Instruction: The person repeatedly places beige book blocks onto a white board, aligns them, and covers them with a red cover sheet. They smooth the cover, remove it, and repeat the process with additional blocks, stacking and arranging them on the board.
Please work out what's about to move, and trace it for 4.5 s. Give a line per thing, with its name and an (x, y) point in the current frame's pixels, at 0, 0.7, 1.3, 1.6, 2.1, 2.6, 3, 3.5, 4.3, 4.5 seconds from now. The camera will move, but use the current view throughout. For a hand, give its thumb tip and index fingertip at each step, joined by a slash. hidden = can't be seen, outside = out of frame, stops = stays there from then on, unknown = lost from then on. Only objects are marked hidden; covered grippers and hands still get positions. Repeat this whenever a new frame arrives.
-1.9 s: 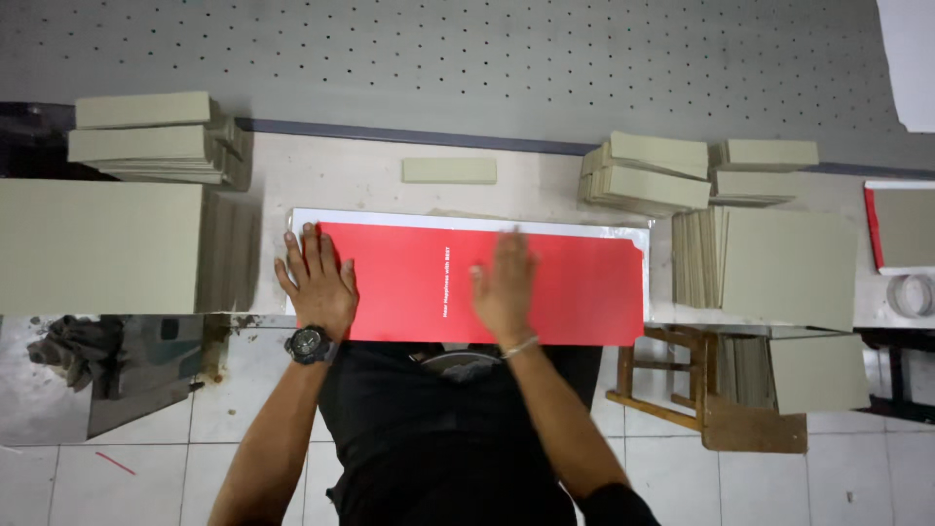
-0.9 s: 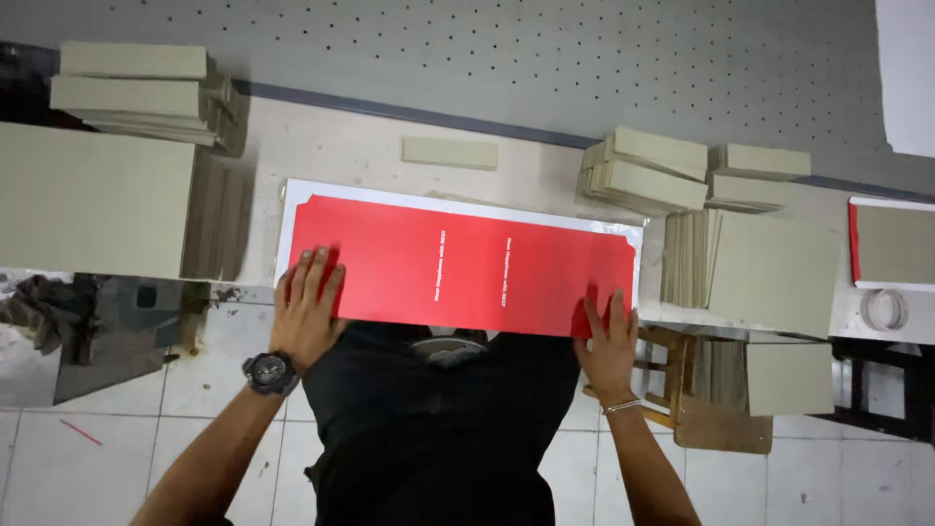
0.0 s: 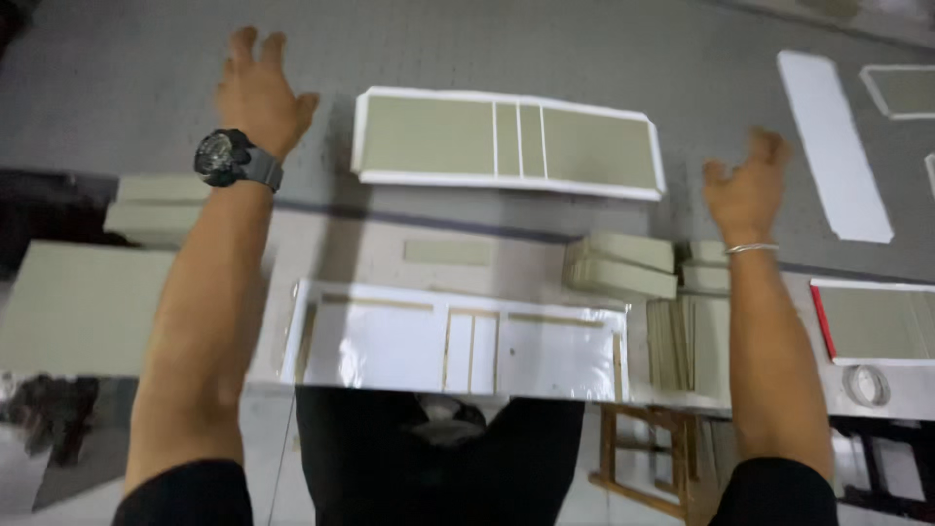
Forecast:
narrow beige cardboard strip: (447, 251) (430, 258) (500, 354) (481, 390) (481, 382) (483, 373) (482, 368) stops
narrow beige cardboard strip: hidden hidden (457, 260) (450, 255) (458, 380) (456, 368) (457, 365) stops
beige cardboard panel: (738, 348) (738, 348) (738, 348) (738, 348) (738, 348) (738, 348) (738, 348) (738, 348) (755, 362) (776, 388)
left hand: (313, 96)/(278, 37) (387, 280)/(381, 262) (436, 266)/(432, 248) (437, 280)/(425, 254) (471, 391)/(440, 372) (465, 417)/(459, 341) (463, 412)/(463, 337) (464, 405)/(459, 337) (607, 384)/(615, 349) (675, 375)/(686, 350)
right hand: (714, 163)/(751, 132) (449, 273)/(453, 250) (508, 361)/(516, 355) (491, 395)/(495, 400) (486, 385)/(497, 374) (478, 375)/(485, 344) (476, 366)/(484, 337) (475, 366)/(486, 335) (748, 415)/(743, 387) (792, 446)/(789, 421)

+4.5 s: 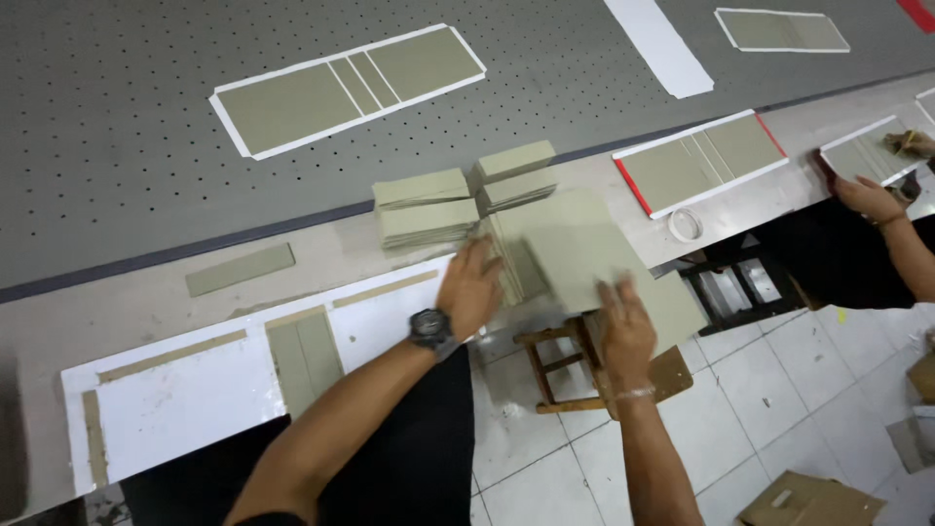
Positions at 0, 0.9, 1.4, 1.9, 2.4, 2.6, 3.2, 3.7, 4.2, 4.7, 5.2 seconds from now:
beige cardboard panel: (584, 260) (542, 374) (415, 334) (412, 327) (390, 336) (390, 336) (390, 336) (397, 331) (396, 331) (389, 335) (386, 331)
beige cardboard panel: hidden (478, 199) (137, 425) (200, 408) (198, 413) (195, 414) (189, 409) (189, 407) (188, 405) (187, 408) (181, 417)
left hand: (503, 286)/(503, 259) (399, 271)/(404, 243) (176, 466)/(164, 454) (240, 438)/(233, 439) (244, 433)/(243, 437) (242, 431)/(241, 440) (235, 428)/(269, 448) (255, 367)/(238, 340) (259, 360)/(247, 331) (299, 362)/(283, 332) (214, 356)/(193, 336)
right hand: (613, 304)/(601, 283) (540, 425)/(549, 425) (422, 388)/(424, 370) (432, 360)/(430, 370) (252, 403)/(251, 366) (248, 398)/(248, 359) (260, 368)/(252, 331) (356, 346)/(359, 314) (352, 346)/(356, 310) (314, 357)/(313, 329) (225, 329)/(222, 284)

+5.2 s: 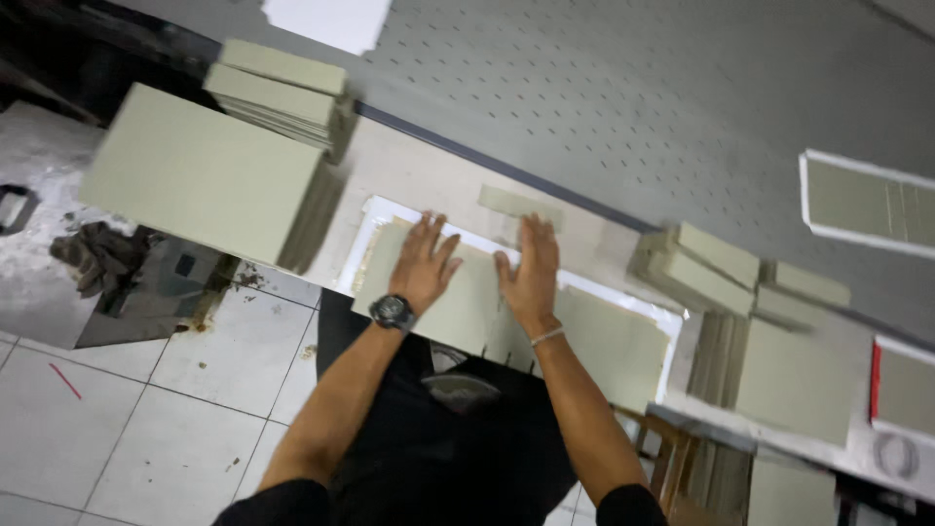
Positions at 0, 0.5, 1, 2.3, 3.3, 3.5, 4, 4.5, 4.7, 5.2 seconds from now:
red cover sheet: (329, 20) (329, 20) outside (608, 331) (516, 314) (528, 309) (544, 315) (534, 314) (534, 311) (524, 318)
beige cardboard panel: (413, 285) (382, 267) (362, 247) (542, 43) stops
left hand: (462, 258)/(460, 233) (461, 260)/(457, 233) (455, 261)/(448, 228) (410, 255)/(393, 233) (370, 253)/(381, 227) (364, 244)/(373, 225) (365, 252)/(374, 222) (374, 249)/(379, 226) (404, 249)/(385, 228) (402, 257)/(384, 228)
right hand: (496, 250)/(522, 217) (390, 123)/(391, 79) (371, 84)/(365, 28) (822, 394)/(844, 389) (673, 385)/(685, 358) (655, 378)/(666, 352) (651, 366)/(657, 338) (644, 363)/(653, 336) (636, 349)/(676, 332) (419, 287)/(450, 253)

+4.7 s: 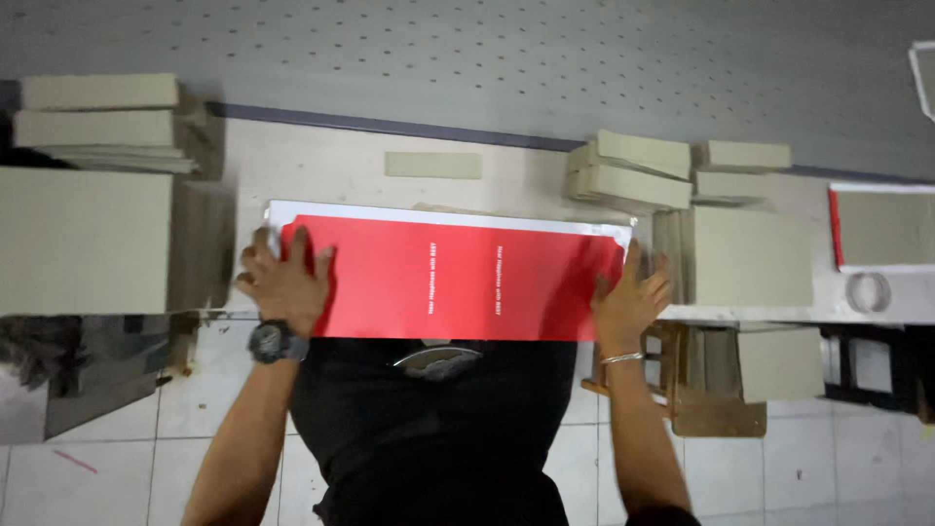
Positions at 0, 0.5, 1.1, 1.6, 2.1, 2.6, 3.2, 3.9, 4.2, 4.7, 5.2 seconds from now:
red cover sheet: (459, 281) (458, 285) (459, 284) (456, 283) (450, 283) (464, 275) (434, 11) stops
narrow beige cardboard strip: (432, 165) (432, 165) (432, 165) (432, 165) (432, 165) (432, 165) (432, 165) (429, 156) (476, 220) (478, 317) (478, 307)
narrow beige cardboard strip: hidden hidden hidden hidden hidden hidden hidden hidden (460, 223) (452, 297) (454, 299)
left hand: (330, 248)/(303, 232) (330, 257)/(301, 232) (329, 256)/(299, 232) (331, 255)/(300, 232) (365, 339)/(343, 287) (294, 293)/(293, 277) outside (382, 204)/(379, 187) (454, 230)/(450, 227) (449, 278)/(438, 285) (466, 324)/(455, 258)
right hand: (597, 273)/(629, 246) (360, 281)/(379, 236) (495, 270)/(528, 242) (417, 277)/(448, 236) (541, 344)/(581, 292) (649, 305)/(649, 293) (685, 29)/outside (453, 179)/(453, 152) (466, 242)/(467, 241) (481, 320)/(479, 329) (483, 332)/(499, 332)

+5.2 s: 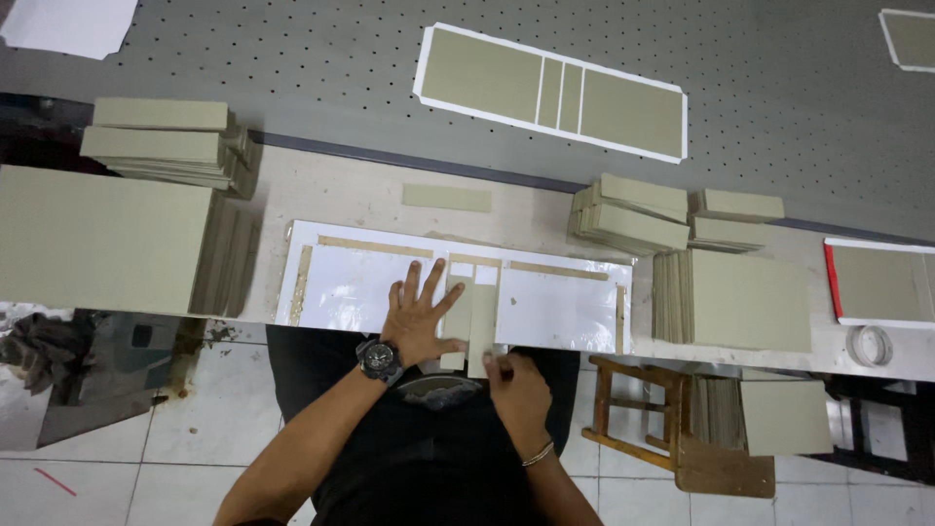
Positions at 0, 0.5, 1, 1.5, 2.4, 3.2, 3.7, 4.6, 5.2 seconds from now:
narrow beige cardboard strip: (481, 330) (482, 312) stops
beige cardboard panel: (751, 301) (751, 301) (751, 301) (759, 305) (823, 521) (739, 477) (616, 389) (554, 316) (553, 318)
beige cardboard panel: hidden hidden hidden hidden (752, 314) (832, 304) (432, 180) (369, 303) (374, 301)
left hand: (468, 346)/(461, 282) (467, 333)/(461, 269) (466, 337)/(466, 270) (605, 327)/(623, 289) (714, 344)/(738, 324) (815, 301)/(830, 272) (435, 270)/(404, 270) (387, 340)/(380, 347) (393, 335)/(386, 350)
right hand: (484, 355)/(500, 357) (474, 302)/(483, 273) (483, 297)/(497, 264) (744, 354)/(774, 317) (777, 525)/outside (711, 493)/(712, 505) (587, 431)/(597, 428) (568, 361)/(552, 369) (414, 314)/(430, 280)

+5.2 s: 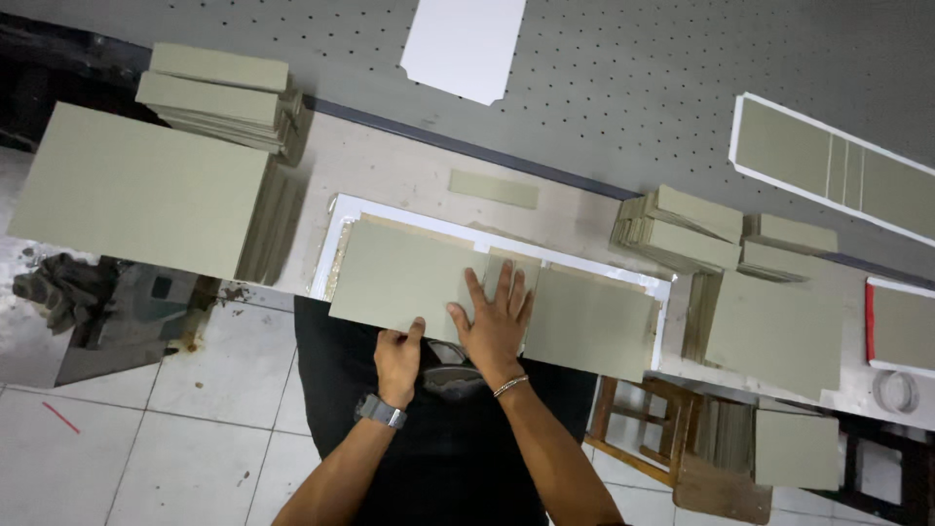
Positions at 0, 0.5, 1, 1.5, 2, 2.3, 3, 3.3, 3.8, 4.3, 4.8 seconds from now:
red cover sheet: (465, 44) (465, 44) (465, 44) (465, 44) outside outside (622, 306) (505, 315) (486, 296) (505, 291) (533, 296)
beige cardboard panel: (406, 282) (409, 281) (411, 280) (401, 279) (404, 283) (406, 280) (357, 249) hidden hidden hidden hidden
left hand: (423, 319)/(412, 333) (438, 336)/(424, 350) (476, 274)/(469, 252) (474, 276)/(469, 254) (471, 275)/(467, 256) (476, 269)/(470, 263) (411, 260)/(384, 246) (353, 255)/(358, 231) (353, 247)/(358, 225) stops
right hand: (450, 301)/(470, 269) (551, 297)/(569, 270) (549, 303)/(565, 278) (501, 165)/(527, 124) (574, 94)/(577, 58) (675, 42)/outside (892, 343)/(921, 332) (715, 355)/(716, 331) (685, 343)/(685, 321) (660, 335)/(667, 310) (659, 327)/(658, 301)

